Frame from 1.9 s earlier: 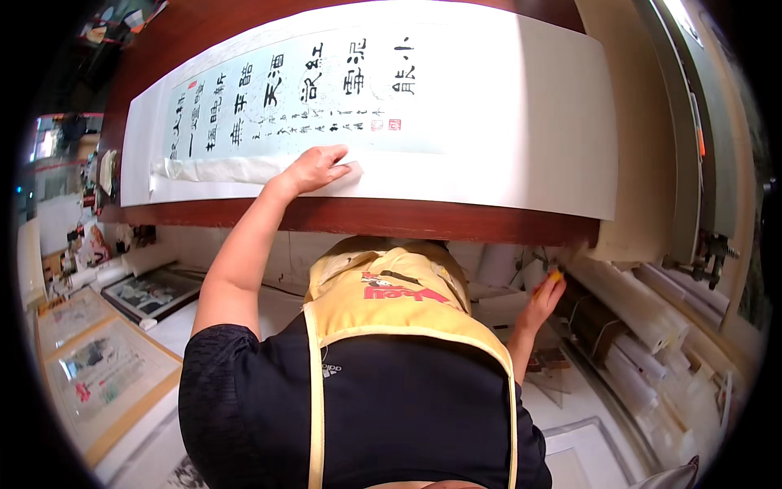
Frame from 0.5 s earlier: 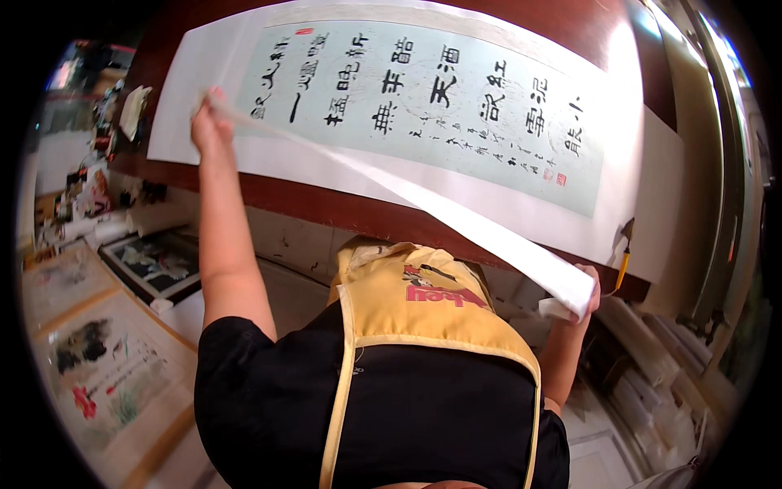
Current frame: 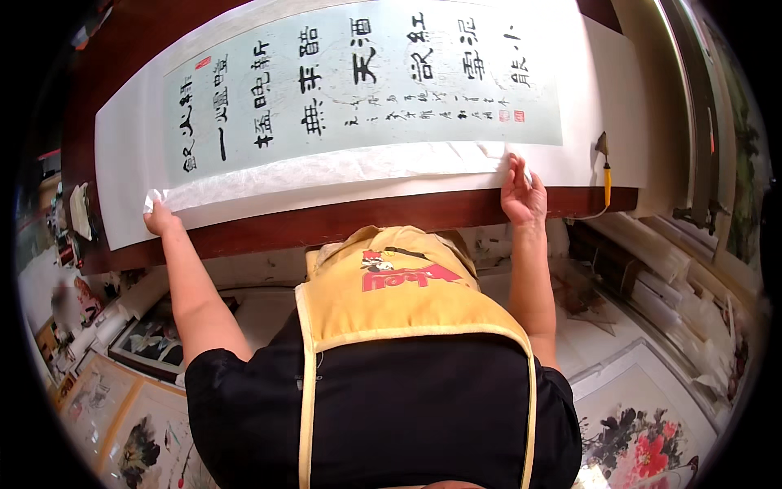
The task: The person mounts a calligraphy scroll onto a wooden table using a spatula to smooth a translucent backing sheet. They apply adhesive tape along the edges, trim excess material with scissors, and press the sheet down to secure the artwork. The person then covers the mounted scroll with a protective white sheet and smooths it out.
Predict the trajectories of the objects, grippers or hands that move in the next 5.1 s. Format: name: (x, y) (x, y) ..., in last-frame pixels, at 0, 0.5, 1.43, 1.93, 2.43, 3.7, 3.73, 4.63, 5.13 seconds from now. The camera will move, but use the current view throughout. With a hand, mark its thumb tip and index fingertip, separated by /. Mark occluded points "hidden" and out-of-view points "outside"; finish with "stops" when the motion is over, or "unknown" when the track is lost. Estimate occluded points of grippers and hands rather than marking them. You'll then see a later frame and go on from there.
small tacking iron with yellow handle: (606, 167) (606, 167) (573, 144) (574, 142) (577, 143) (580, 144) (578, 143) (575, 142) (584, 154)
long white silk border strip: (330, 167) (372, 165) (405, 161) (407, 165) (418, 165) (422, 163) (417, 164) (426, 158) (480, 170)
left hand: (156, 198)/(154, 200) (321, 115)/(310, 93) (546, 159)/(535, 156) (501, 152)/(493, 152) (499, 151)/(492, 151) (499, 153)/(489, 151) (496, 154)/(487, 151) (497, 146)/(519, 139) (511, 133)/(543, 150)
right hand: (531, 168)/(516, 156) (601, 186)/(622, 188) (554, 159)/(558, 162) (553, 151)/(561, 158) (552, 151)/(562, 160) (554, 151)/(562, 160) (553, 151)/(562, 160) (553, 150)/(561, 160) (567, 163)/(573, 166)

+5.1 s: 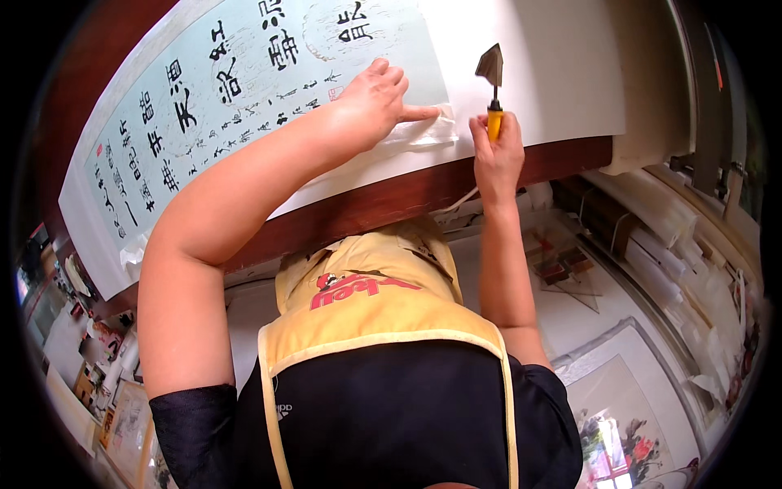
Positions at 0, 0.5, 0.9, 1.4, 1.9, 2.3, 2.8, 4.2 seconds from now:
small tacking iron with yellow handle: (495, 105) (473, 155) (474, 141) (488, 151) (417, 144) (417, 147) (421, 147) (308, 182)
long white silk border strip: (320, 178) (320, 178) (320, 178) (320, 178) (236, 196) (261, 188) (255, 191) (235, 199)
left hand: (375, 105)/(435, 110) (376, 98)/(436, 109) (361, 100)/(421, 95) (334, 138)/(317, 130) (329, 145)/(307, 152) (258, 191)/(245, 188) (254, 190)/(241, 187) (208, 210)/(199, 214)
right hand: (470, 123)/(486, 124) (483, 174)/(492, 168) (483, 157)/(493, 158) (503, 161)/(512, 161) (443, 150)/(449, 147) (439, 151)/(444, 149) (441, 153)/(446, 149) (324, 186)/(328, 183)

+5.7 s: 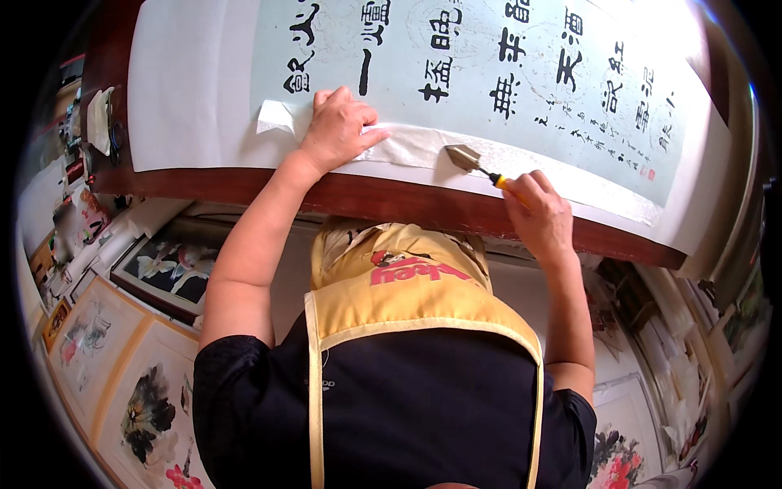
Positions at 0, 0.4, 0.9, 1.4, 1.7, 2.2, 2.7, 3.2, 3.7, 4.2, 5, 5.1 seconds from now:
small tacking iron with yellow handle: (492, 177) (459, 172) (462, 176) (368, 155) (352, 151) (355, 153) (345, 152) (305, 142) (334, 138) (318, 159) (291, 147) (293, 146)
long white silk border strip: (519, 165) (509, 162) (478, 157) (476, 154) (458, 152) (454, 152) (454, 152) (448, 153) (451, 155) (446, 152) stops
left hand: (385, 134)/(365, 130) (336, 135)/(316, 132) (279, 130)/(265, 130) (279, 128)/(263, 129) (272, 132)/(257, 133) (268, 131)/(253, 137) (269, 131)/(253, 136) (268, 127)/(253, 118) (270, 137)/(249, 123) (266, 138)/(249, 121) (261, 144)/(260, 132) (261, 144)/(260, 132)
right hand: (510, 190)/(516, 192) (475, 186)/(481, 187) (476, 192)/(485, 191) (387, 168)/(391, 169) (367, 165)/(371, 164) (370, 166)/(375, 166) (357, 164)/(362, 164) (314, 155)/(320, 154) (343, 158)/(347, 154) (327, 173)/(335, 173) (296, 163)/(302, 165) (298, 163)/(304, 165)

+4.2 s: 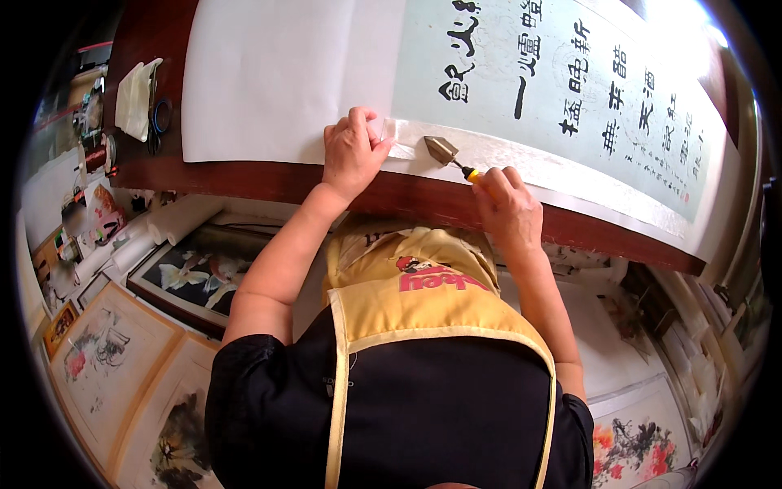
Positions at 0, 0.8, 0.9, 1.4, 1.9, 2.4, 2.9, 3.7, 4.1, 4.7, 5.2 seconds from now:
small tacking iron with yellow handle: (466, 171) (438, 155) (439, 154) (449, 197) (516, 183) (505, 188) (495, 188) stops
long dark scissors: (153, 117) (153, 117) (153, 117) (153, 117) (153, 117) (153, 117) (148, 130) (380, 211) (392, 240) (387, 212) (384, 203)
left hand: (389, 141)/(373, 118) (384, 146)/(390, 133) (383, 146)/(390, 133) (386, 152)/(390, 131) (361, 121)/(353, 81) (183, 131)/(163, 124) (159, 145)/(155, 138) (365, 281)/(388, 241) (380, 145)/(381, 129) (387, 144)/(390, 142) (385, 144)/(386, 144)
right hand: (478, 186)/(488, 187) (446, 172)/(455, 175) (447, 172)/(456, 175) (457, 212)/(467, 217) (508, 204)/(516, 200) (504, 207)/(531, 205) (394, 216)/(402, 198) (377, 258)/(382, 241) (390, 272)/(397, 275) (377, 239)/(385, 250) (369, 228)/(379, 239)

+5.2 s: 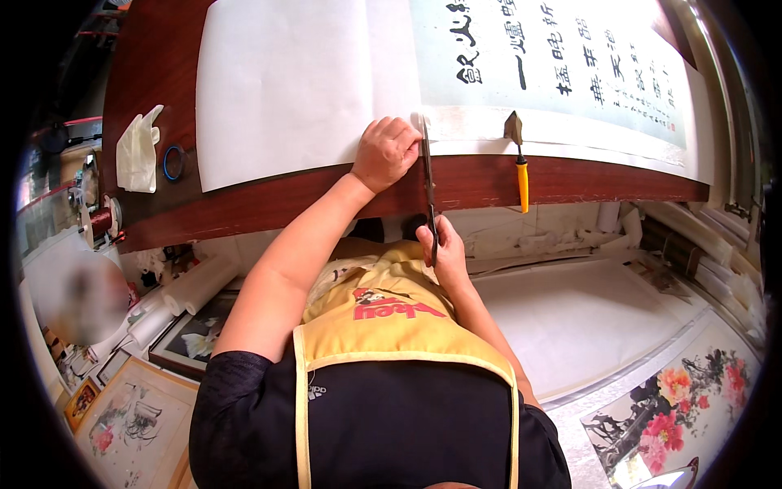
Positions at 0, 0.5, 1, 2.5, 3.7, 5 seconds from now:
small tacking iron with yellow handle: (520, 160) (520, 160) (520, 160) (520, 160) (500, 152) (462, 130)
long dark scissors: (429, 193) (429, 189) (430, 186) (420, 184) (127, 208) (140, 218)
left hand: (414, 142)/(417, 139) (414, 143)/(416, 139) (414, 143)/(416, 140) (392, 233)/(390, 224) (141, 197)/(131, 208) (266, 164)/(247, 158)
right hand: (417, 227)/(426, 239) (415, 224)/(424, 236) (418, 222)/(427, 234) (410, 229)/(426, 232) (509, 164)/(515, 161) (476, 134)/(482, 131)

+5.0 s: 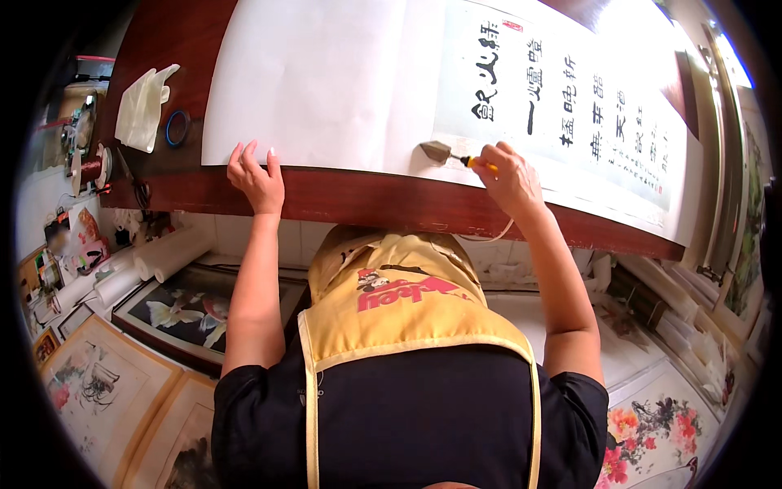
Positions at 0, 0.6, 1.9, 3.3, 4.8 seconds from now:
small tacking iron with yellow handle: (466, 160) (458, 176) (537, 209) (584, 186) (696, 245)
dark tape roll with blue core: (177, 128) (177, 128) (172, 124) (579, 125) (726, 237)
left hand: (271, 150)/(254, 140) (273, 150)/(255, 140) (186, 120)/(170, 130) (554, 108)/(547, 96) (722, 222)/(717, 216)
right hand: (478, 166)/(483, 165) (473, 185)/(481, 185) (541, 225)/(540, 223) (582, 189)/(585, 190) (690, 220)/(694, 201)

